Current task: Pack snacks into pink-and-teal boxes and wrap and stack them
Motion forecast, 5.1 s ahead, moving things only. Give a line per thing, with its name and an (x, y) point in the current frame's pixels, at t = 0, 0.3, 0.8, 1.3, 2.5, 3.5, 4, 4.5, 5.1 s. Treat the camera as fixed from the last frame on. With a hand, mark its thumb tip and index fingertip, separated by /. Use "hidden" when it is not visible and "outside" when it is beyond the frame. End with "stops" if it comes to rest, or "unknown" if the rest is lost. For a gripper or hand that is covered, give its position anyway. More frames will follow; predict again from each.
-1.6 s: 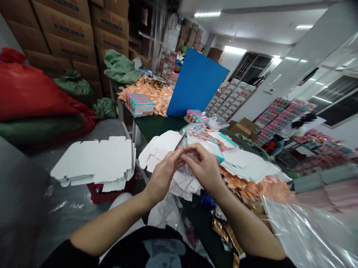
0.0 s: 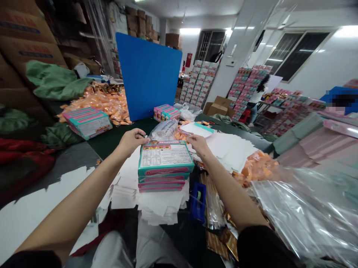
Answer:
stack of pink-and-teal boxes: (165, 165) (165, 165) (165, 165) (165, 165) (164, 164) (164, 166) (166, 164) (168, 159) (162, 157)
left hand: (152, 141)/(145, 136) (150, 141)/(144, 136) (149, 143)/(143, 138) (148, 143)/(144, 136) (148, 141)/(148, 141) (146, 142)/(147, 142) (141, 186)/(135, 159) unknown
right hand: (186, 138)/(186, 141) (184, 138)/(184, 140) (183, 139)/(183, 142) (180, 139)/(187, 143) (183, 138)/(185, 146) (180, 141)/(182, 147) (178, 184)/(183, 169) (177, 190)/(179, 183) (179, 177)/(184, 172)

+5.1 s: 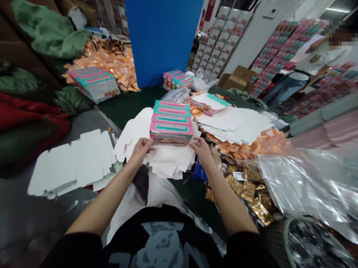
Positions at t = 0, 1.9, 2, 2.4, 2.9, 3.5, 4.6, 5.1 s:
stack of pink-and-teal boxes: (172, 123) (173, 113) (174, 111) (176, 111) (173, 108) (162, 114) (160, 116) (161, 117)
clear plastic bag: (172, 137) (173, 116) (174, 113) (177, 110) (173, 106) (160, 112) stops
left hand: (153, 138)/(150, 140) (156, 111)/(150, 118) (157, 110)/(147, 114) (181, 118)/(187, 99) (157, 106)/(158, 106) (152, 101)/(155, 102) (152, 91)/(156, 91) (155, 92)/(157, 93)

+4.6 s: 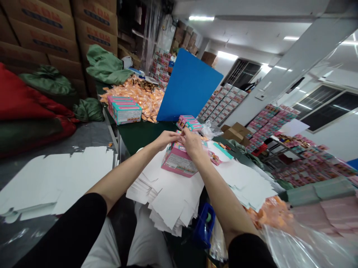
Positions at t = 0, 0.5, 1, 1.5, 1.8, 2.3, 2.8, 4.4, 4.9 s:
stack of pink-and-teal boxes: (180, 158) (180, 158) (180, 159) (179, 158) (179, 159) (180, 158) (181, 157) (191, 157) (191, 157)
clear plastic bag: (180, 156) (180, 156) (180, 156) (179, 156) (179, 156) (180, 156) (181, 155) (192, 155) (191, 155)
left hand: (183, 138)/(183, 137) (183, 139)/(183, 138) (183, 134)/(181, 138) (184, 136)/(183, 137) (184, 134)/(182, 138) (180, 138)/(183, 138) (183, 139)/(184, 139) (177, 147)/(177, 146) (177, 145)/(177, 147)
right hand: (181, 135)/(180, 134) (184, 135)/(182, 134) (182, 136)/(181, 135) (182, 134)/(181, 134) (181, 136)/(180, 137) (183, 136)/(181, 135) (188, 136)/(188, 134) (222, 153)/(225, 156) (214, 143)/(214, 154)

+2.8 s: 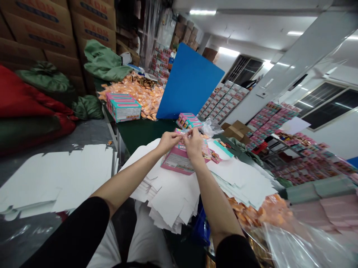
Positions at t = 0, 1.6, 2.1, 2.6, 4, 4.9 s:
stack of pink-and-teal boxes: (181, 156) (191, 155) (191, 155) (191, 155) (190, 153) (191, 150)
clear plastic bag: (181, 153) (192, 154) (191, 154) (191, 154) (190, 153) (191, 150)
left hand: (183, 137)/(184, 137) (177, 145)/(177, 144) (177, 144)/(177, 145) (180, 151)/(172, 145) (176, 152)/(171, 146) (178, 146)/(178, 137)
right hand: (188, 134)/(188, 132) (222, 151)/(225, 154) (215, 141)/(215, 153) (207, 155)/(211, 158) (206, 159)/(205, 162) (207, 155)/(208, 159)

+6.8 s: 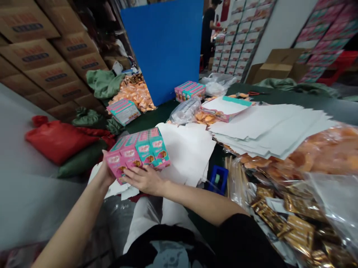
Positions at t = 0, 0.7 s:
stack of pink-and-teal boxes: (138, 154) (142, 176)
clear plastic bag: (138, 154) (142, 176)
left hand: (103, 151)/(127, 151) (126, 186)/(133, 184)
right hand: (133, 181)/(123, 179) (133, 168)/(122, 161)

